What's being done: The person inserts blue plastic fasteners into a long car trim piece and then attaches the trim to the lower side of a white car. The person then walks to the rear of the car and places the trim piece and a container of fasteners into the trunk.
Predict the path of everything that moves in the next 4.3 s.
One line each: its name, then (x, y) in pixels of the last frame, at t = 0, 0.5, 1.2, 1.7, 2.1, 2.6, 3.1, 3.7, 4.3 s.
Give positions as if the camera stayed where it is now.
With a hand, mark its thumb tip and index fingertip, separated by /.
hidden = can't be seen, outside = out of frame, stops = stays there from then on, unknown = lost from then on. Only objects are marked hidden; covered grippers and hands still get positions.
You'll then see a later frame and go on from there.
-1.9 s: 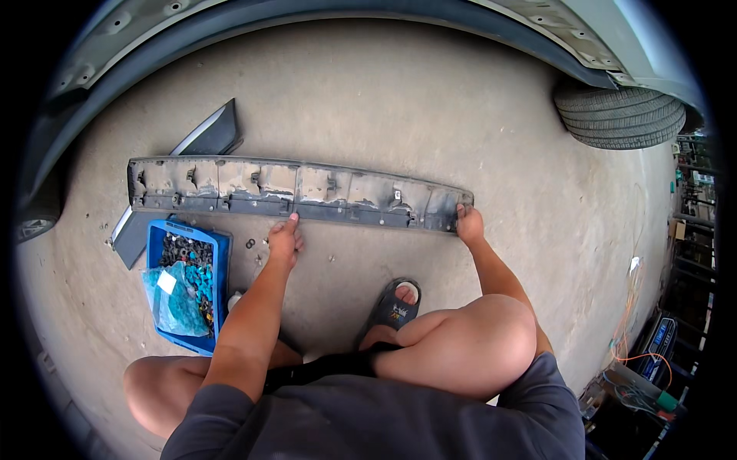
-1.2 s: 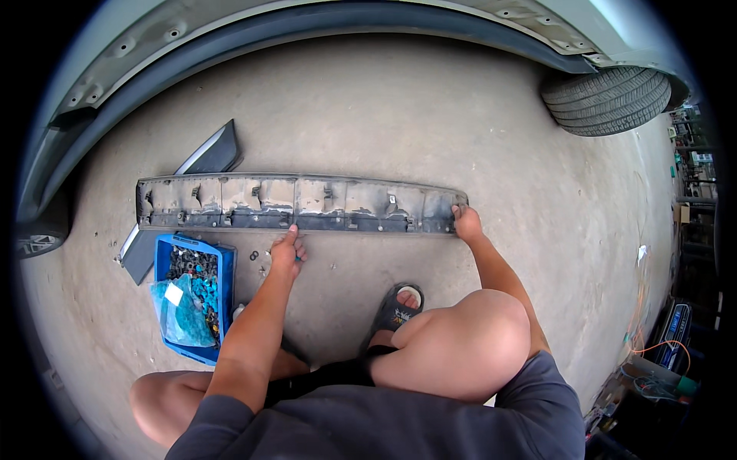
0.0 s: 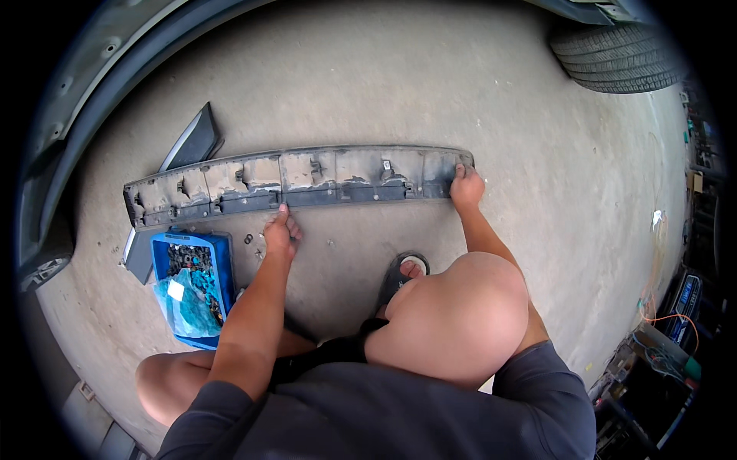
long dusty car trim piece: (290, 178) (292, 182) (342, 155) (639, 424) (611, 359) hidden outside outside outside
blue plastic fastener: hidden (465, 180) (562, 187) (581, 273) (583, 367) (612, 409) (623, 385) (633, 388) (632, 400)
blue plastic fastener: hidden hidden hidden hidden hidden hidden outside (389, 445) hidden
left hand: (283, 205)/(284, 221) (280, 206)/(281, 220) (485, 260)/(445, 268) (572, 414)/(590, 404) (585, 385)/(563, 411) outside outside/(412, 444) (410, 457)/(401, 414) (404, 420)/(379, 407)
right hand: (459, 165)/(460, 174) (486, 172)/(481, 182) (566, 216)/(550, 184) (608, 355)/(631, 293) (584, 367)/(604, 320) (612, 409)/(640, 352) (634, 398)/(639, 339) (646, 399)/(651, 339) (635, 411)/(656, 355)

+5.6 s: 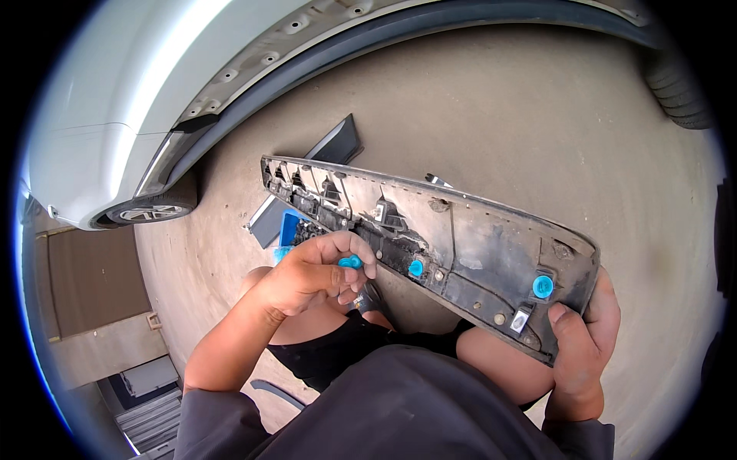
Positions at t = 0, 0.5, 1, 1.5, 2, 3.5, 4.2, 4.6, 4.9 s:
long dusty car trim piece: (360, 207) (363, 213) (365, 210) (359, 205) (359, 204) (373, 199) (408, 202) (393, 194) (381, 188)
blue plastic fastener: (542, 286) (573, 280) (574, 286) (563, 281) (559, 281) (602, 306) (576, 375) (579, 345) (615, 359)
blue plastic fastener: (417, 268) (439, 270) (439, 269) (426, 267) (421, 264) (467, 262) (494, 309) (473, 295) (463, 300)
blue plastic fastener: (351, 263) (323, 245) hidden hidden hidden hidden (374, 186) (368, 174) (350, 169)
left hand: (363, 264)/(370, 266) (325, 223)/(344, 229) (329, 205)/(334, 212) (327, 180)/(319, 198) (323, 177)/(319, 195) (344, 180)/(328, 201) (367, 196)/(364, 206) (345, 214)/(357, 213) (361, 227)/(367, 206)
right hand: (559, 309)/(562, 256) (583, 310)/(584, 249) (586, 311)/(590, 252) (578, 307)/(581, 245) (574, 310)/(583, 241) (578, 313)/(559, 250) (404, 245)/(414, 225) (371, 239)/(378, 215) (356, 238)/(362, 218)

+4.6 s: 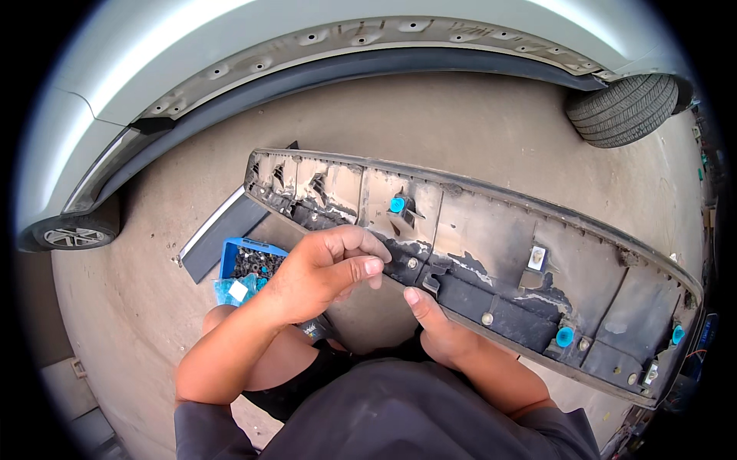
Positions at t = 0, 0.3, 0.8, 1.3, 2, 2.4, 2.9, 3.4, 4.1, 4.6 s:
long dusty car trim piece: (435, 233) (423, 226) (410, 222) (417, 229) (429, 246) (437, 247) (441, 235) (438, 237) (431, 249) (450, 244)
blue plastic fastener: (678, 335) (679, 337) (675, 353) (678, 353) (682, 356) (682, 347) (680, 336) hidden hidden hidden
blue plastic fastener: (564, 337) (541, 345) (521, 358) (536, 361) (561, 368) (572, 362) (573, 345) (572, 351) (567, 369) (579, 356)
blue plastic fastener: (397, 205) (380, 196) (368, 196) (375, 200) (387, 216) (394, 219) (401, 210) (399, 210) (385, 222) (410, 217)
blue plastic fastener: hidden (414, 266) (417, 269) (420, 272) (427, 287) (433, 295) (438, 283) (435, 286) (429, 298) (446, 292)
blue plastic fastener: hidden hidden hidden hidden hidden (303, 231) (317, 231) (331, 231) (335, 233) (338, 234)
left hand: (379, 263)/(387, 260) (409, 281)/(424, 252) (406, 288)/(433, 262) (413, 282)/(410, 269) (429, 296)/(407, 288) (308, 239)/(313, 232) (333, 233)/(331, 227) (327, 234)/(330, 229) (337, 238)/(318, 241) (293, 226)/(276, 245)
right hand: (408, 295)/(410, 262) (396, 296)/(396, 267) (392, 306)/(379, 288) (401, 299)/(392, 279) (409, 308)/(404, 283) (414, 310)/(411, 281) (418, 298)/(417, 266) (415, 302)/(413, 273) (414, 311)/(408, 285) (424, 305)/(424, 278)

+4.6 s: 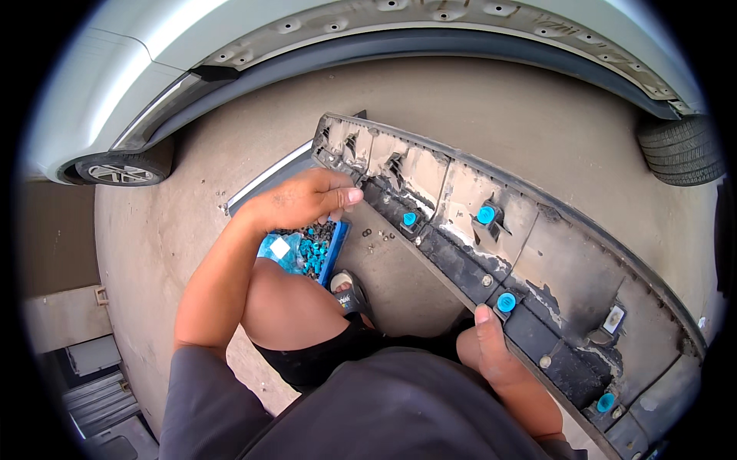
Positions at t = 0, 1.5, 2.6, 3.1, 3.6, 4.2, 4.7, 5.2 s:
long dusty car trim piece: (521, 253) (544, 261) (497, 261) (471, 269) (467, 273) (474, 267) (483, 267) (505, 265)
blue plastic fastener: (606, 402) (608, 405) (590, 420) (569, 430) (563, 435) (572, 429) (582, 425) (595, 418)
blue plastic fastener: (486, 215) (516, 222) (455, 219) (426, 225) (424, 228) (430, 223) (439, 226) (467, 228)
blue plastic fastener: (506, 302) (529, 312) (485, 309) (462, 316) (457, 318) (464, 313) (472, 315) (491, 316)
blue plastic fastener: (409, 219) (420, 221) (411, 209) (393, 215) (391, 217) (399, 211) (400, 215) (404, 222)
left hand: (360, 199)/(339, 216) (296, 240)/(304, 240) (381, 168)/(375, 152) (367, 167)/(360, 161) (366, 167)/(360, 164) (377, 164)/(370, 156) (379, 158)/(363, 159) (393, 160)/(373, 170)
right hand: (481, 311)/(487, 282) (496, 315)/(498, 280) (464, 326)/(466, 286) (445, 329)/(452, 292) (444, 329)/(448, 312) (446, 323)/(452, 305) (455, 329)/(458, 306) (469, 331)/(471, 302)

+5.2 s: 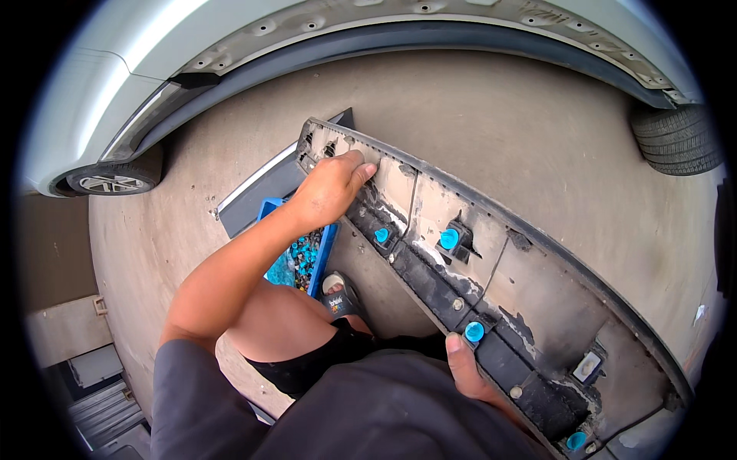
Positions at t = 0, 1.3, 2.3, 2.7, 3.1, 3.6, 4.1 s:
long dusty car trim piece: (488, 278) (512, 278) (502, 272) (496, 268) (489, 272) (501, 270) (504, 268)
blue plastic fastener: (448, 239) (476, 241) (463, 231) (455, 222) (447, 226) (462, 228) (465, 227)
blue plastic fastener: (473, 331) (494, 333) (484, 326) (480, 320) (474, 323) (484, 322) (486, 321)
blue plastic fastener: hidden (377, 171) (361, 172) (364, 167) (361, 169) stops
left hand: (371, 167)/(353, 178) (365, 165)/(364, 189) (341, 183)/(334, 186) (342, 184)/(336, 184) (339, 184)/(326, 186) (345, 187)/(332, 187) (345, 186)/(335, 192)
right hand: (451, 345)/(451, 318) (473, 334)/(468, 318) (465, 334)/(465, 304) (459, 332)/(453, 306) (453, 337)/(453, 306) (462, 333)/(465, 301) (463, 332)/(466, 301)

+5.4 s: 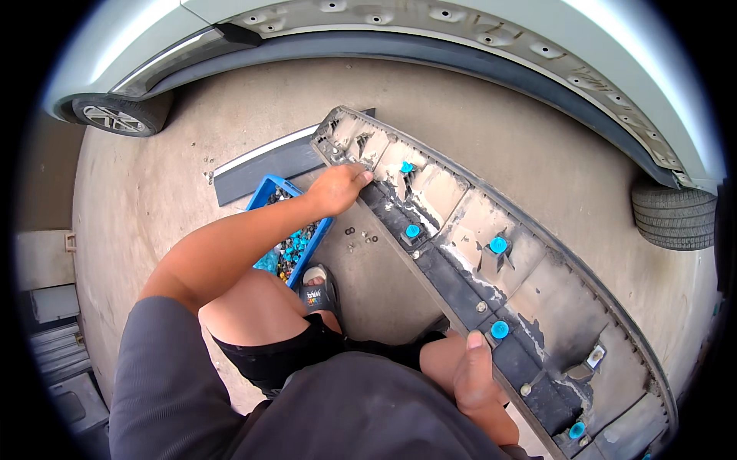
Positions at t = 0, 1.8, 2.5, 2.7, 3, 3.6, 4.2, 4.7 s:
long dusty car trim piece: (524, 282) (565, 328) (556, 329) (547, 332) (567, 318) (580, 310) (556, 293) (562, 299)
blue plastic fastener: (497, 245) (617, 388) (613, 393) (612, 394) (638, 361) (649, 335) (623, 310) (627, 321)
blue plastic fastener: (500, 330) (606, 452) (608, 456) outside (631, 430) (641, 406) (625, 406) (626, 410)
blue plastic fastener: (412, 231) (520, 341) (515, 340) (507, 342) (530, 340) (549, 330) (512, 313) (518, 320)
blue plastic fastener: (405, 168) (499, 243) (490, 238) (478, 241) (502, 247) (526, 241) (491, 225) (497, 234)
blue plastic fastener: hidden (452, 247) (457, 245) (446, 253) (452, 260) (460, 254) (441, 254) (443, 259)
left hand: (367, 173)/(358, 181) (406, 170)/(397, 173) (415, 178)/(403, 182) (414, 180)/(399, 175) (427, 191)/(404, 197) (431, 184)/(414, 200) (411, 176)/(402, 184) (416, 183)/(403, 193)
right hand: (471, 336)/(466, 308) (495, 331)/(500, 297) (497, 320)/(508, 291) (479, 326)/(478, 307) (505, 322)/(527, 298) (525, 319)/(558, 295) (481, 309)/(518, 287) (486, 319)/(505, 296)

